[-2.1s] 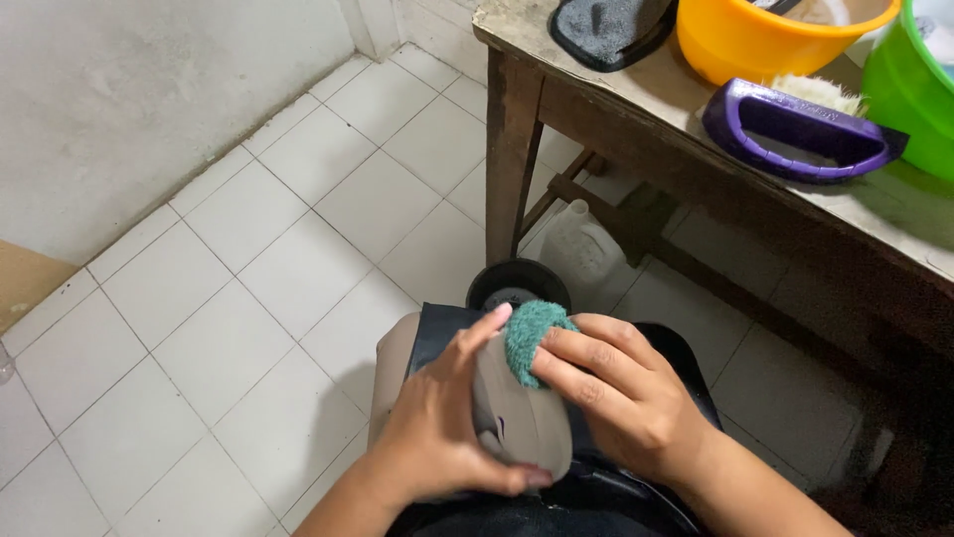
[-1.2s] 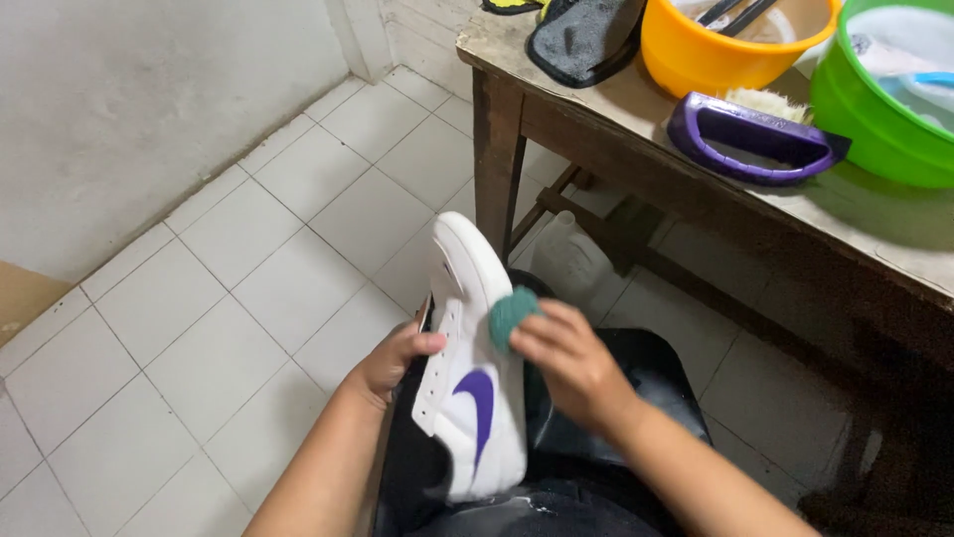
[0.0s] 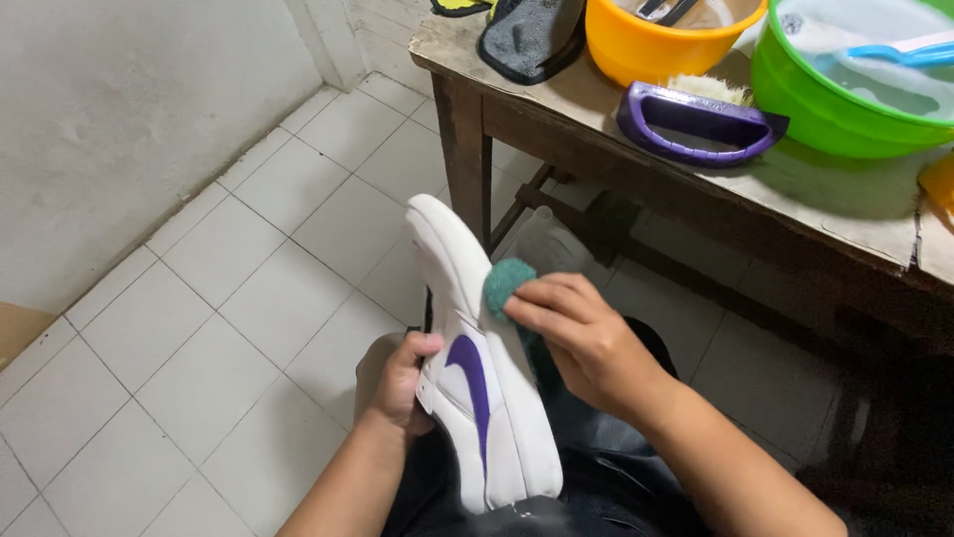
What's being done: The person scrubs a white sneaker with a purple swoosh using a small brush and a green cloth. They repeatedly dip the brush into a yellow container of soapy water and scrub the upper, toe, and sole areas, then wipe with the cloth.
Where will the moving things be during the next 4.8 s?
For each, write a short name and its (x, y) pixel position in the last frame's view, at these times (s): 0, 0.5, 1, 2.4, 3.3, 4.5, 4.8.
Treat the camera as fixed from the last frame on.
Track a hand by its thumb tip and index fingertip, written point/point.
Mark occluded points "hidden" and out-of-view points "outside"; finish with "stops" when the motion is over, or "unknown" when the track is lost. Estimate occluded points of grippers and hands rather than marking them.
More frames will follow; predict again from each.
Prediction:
white sneaker with purple swoosh: (480, 362) (394, 305) (458, 337) (448, 248) (549, 442) (511, 373) (535, 406)
green cloth: (507, 286) (521, 402) (513, 346) outside stops
small black brush: (678, 12) (678, 12) (678, 12) (678, 12) outside outside (579, 253)
left hand: (437, 341)/(473, 344) (331, 283)/(356, 279) (412, 327)/(450, 331) (410, 285)/(404, 157) (495, 488)/(577, 382) (517, 475)/(546, 337) (499, 449)/(548, 335)
right hand: (536, 325)/(507, 308) (560, 440)/(523, 425) (568, 390)/(516, 374) (558, 224)/(489, 68) outside outside (586, 311)/(557, 296)

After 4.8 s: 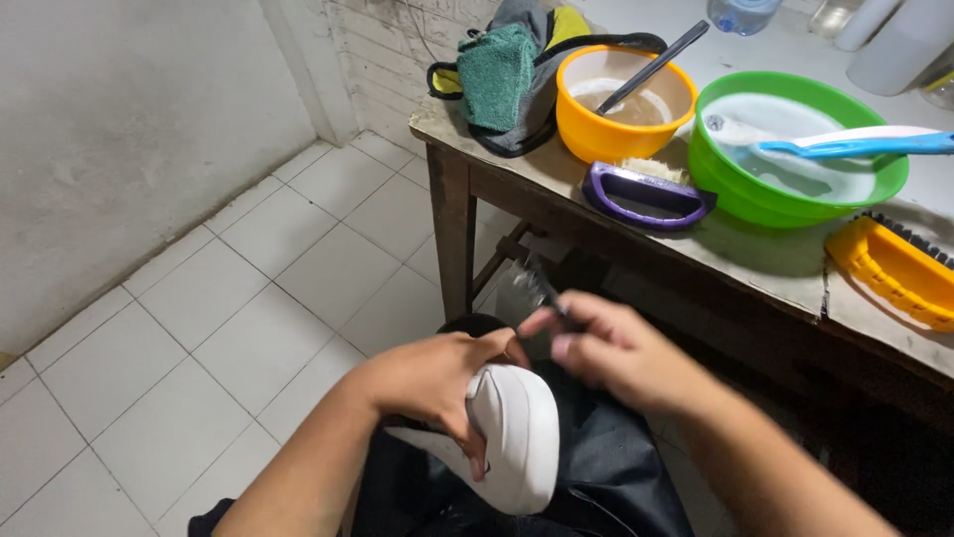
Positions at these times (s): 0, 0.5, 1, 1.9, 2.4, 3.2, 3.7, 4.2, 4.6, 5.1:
white sneaker with purple swoosh: (510, 436) (517, 466) (480, 390) (475, 391) (491, 403) (507, 389) (496, 404) stops
small black brush: (549, 298) (546, 389) (471, 480) (577, 423) (569, 395) (544, 466) (536, 477) (564, 443) (577, 429) (558, 444)
left hand: (477, 476)/(521, 371) (486, 470)/(548, 355) (435, 342)/(504, 353) (432, 376)/(487, 375) (458, 378)/(506, 377) (456, 392)/(523, 369) (468, 383)/(503, 371) (469, 391)/(503, 377) (473, 390)/(513, 378) (478, 380)/(506, 376)
right hand: (554, 348)/(529, 336) (568, 441)/(553, 418) (517, 459)/(455, 439) (517, 492)/(547, 442) (532, 420)/(559, 399) (512, 509)/(536, 477) (494, 524)/(528, 487) (525, 467)/(549, 442) (535, 437)/(559, 426) (516, 469)/(550, 461)

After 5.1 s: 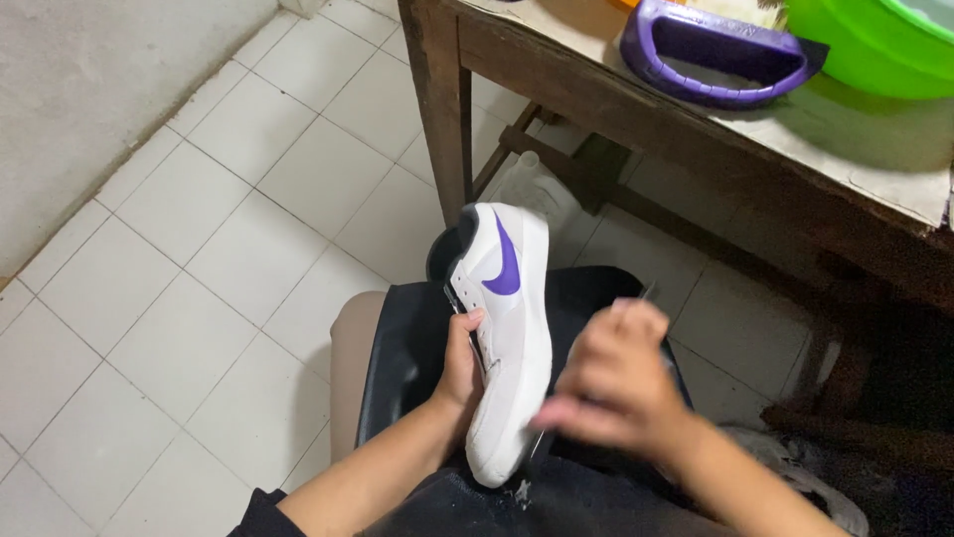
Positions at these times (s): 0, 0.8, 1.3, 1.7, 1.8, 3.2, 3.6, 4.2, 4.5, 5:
white sneaker with purple swoosh: (507, 336) (521, 343) (528, 352) (538, 351) (536, 355) (537, 361) (527, 356) stops
small black brush: (578, 391) (571, 418) (604, 370) (602, 375) (622, 340) (633, 322) (604, 391) (614, 364) (622, 340) (612, 383)
left hand: (483, 308)/(515, 300) (490, 323)/(534, 305) (494, 330)/(550, 325) (506, 330)/(559, 322) (509, 334)/(565, 319) (506, 341)/(556, 344) (496, 340)/(555, 346) (504, 339)/(559, 331) (502, 344)/(556, 341) (499, 341)/(557, 345)
right hand: (529, 420)/(568, 408) (524, 471)/(549, 439) (568, 370)/(593, 365) (561, 393)/(580, 378) (589, 333)/(611, 330) (612, 313)/(622, 323) (574, 381)/(593, 384) (597, 333)/(623, 355) (609, 313)/(631, 339) (580, 368)/(606, 387)

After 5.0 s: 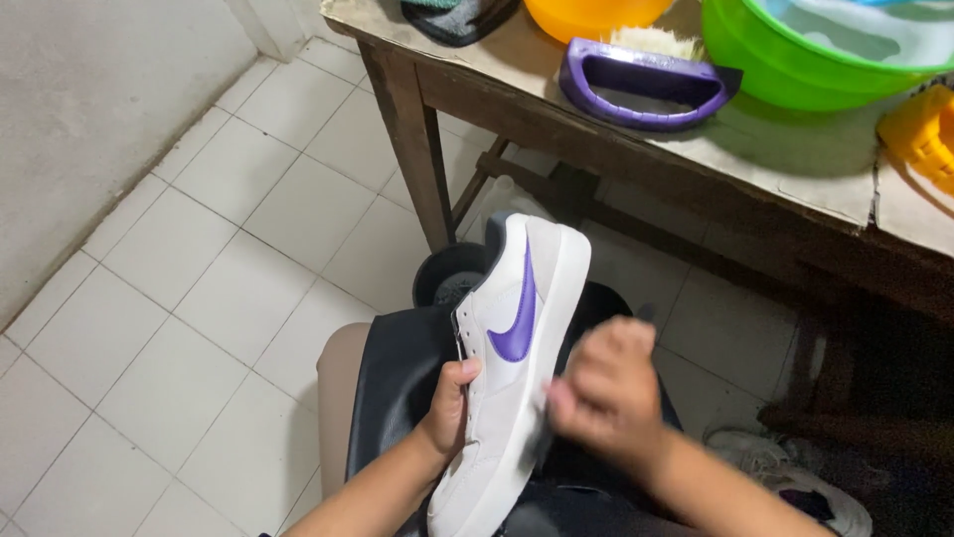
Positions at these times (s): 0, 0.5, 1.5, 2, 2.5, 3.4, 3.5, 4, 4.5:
small black brush: (581, 395) (575, 414) (601, 348) (568, 423) (570, 421) (564, 426) (585, 377) (573, 415) (561, 421)
left hand: (476, 362)/(534, 362) (476, 362)/(528, 364) (485, 368)/(534, 351) (488, 370)/(531, 349) (470, 366)/(522, 370) (463, 365)/(518, 361) (469, 365)/(520, 351) (466, 364)/(521, 361) (462, 364)/(514, 365)
right hand: (549, 383)/(576, 399) (538, 406)/(570, 423) (569, 322)/(607, 347) (554, 395)/(576, 419) (540, 410)/(572, 430) (531, 419)/(569, 437) (560, 349)/(595, 375) (546, 391)/(577, 407) (527, 422)/(564, 439)

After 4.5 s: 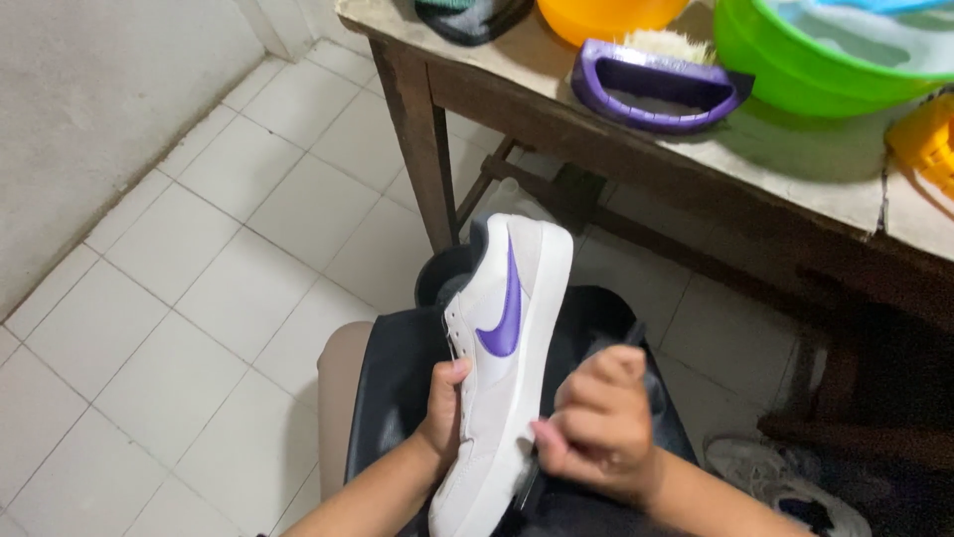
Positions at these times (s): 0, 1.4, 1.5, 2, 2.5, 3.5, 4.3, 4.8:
white sneaker with purple swoosh: (499, 376) (511, 378) (518, 382) (531, 389) (525, 406) (461, 211) (529, 427) (540, 442)
small black brush: (566, 421) (589, 385) (596, 380) (622, 373) (651, 371) outside (704, 379) (694, 398)
left hand: (466, 363)/(518, 366) (480, 363)/(534, 357) (488, 364)/(536, 360) (531, 364)/(546, 383) (504, 383)/(559, 406) (398, 176)/(523, 177) (509, 403)/(553, 420) (521, 418)/(569, 437)
right hand: (533, 421)/(570, 440) (564, 359)/(598, 389) (573, 359)/(600, 388) (590, 351)/(617, 382) (632, 342)/(664, 372) outside (652, 380)/(680, 381) (651, 380)/(667, 407)

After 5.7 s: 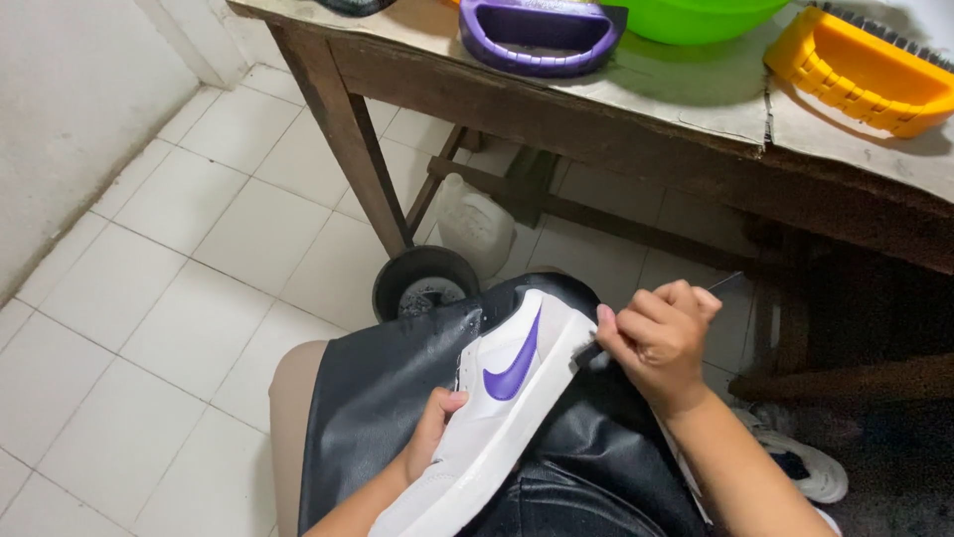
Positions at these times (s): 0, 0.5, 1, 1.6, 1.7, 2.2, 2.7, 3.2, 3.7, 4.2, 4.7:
small black brush: (644, 324) (627, 353) (606, 369) (579, 391) (606, 356) (576, 384) (631, 315) (621, 328) (610, 353) (646, 333) (644, 344)
right hand: (600, 306)/(624, 341) (578, 351)/(593, 380) (554, 365)/(576, 400) (535, 380)/(563, 416) (563, 349)/(579, 371) (526, 373)/(558, 402) (598, 299)/(616, 319) (587, 309)/(611, 341) (564, 348)/(591, 376) (600, 316)/(619, 345) (589, 339)/(614, 367)

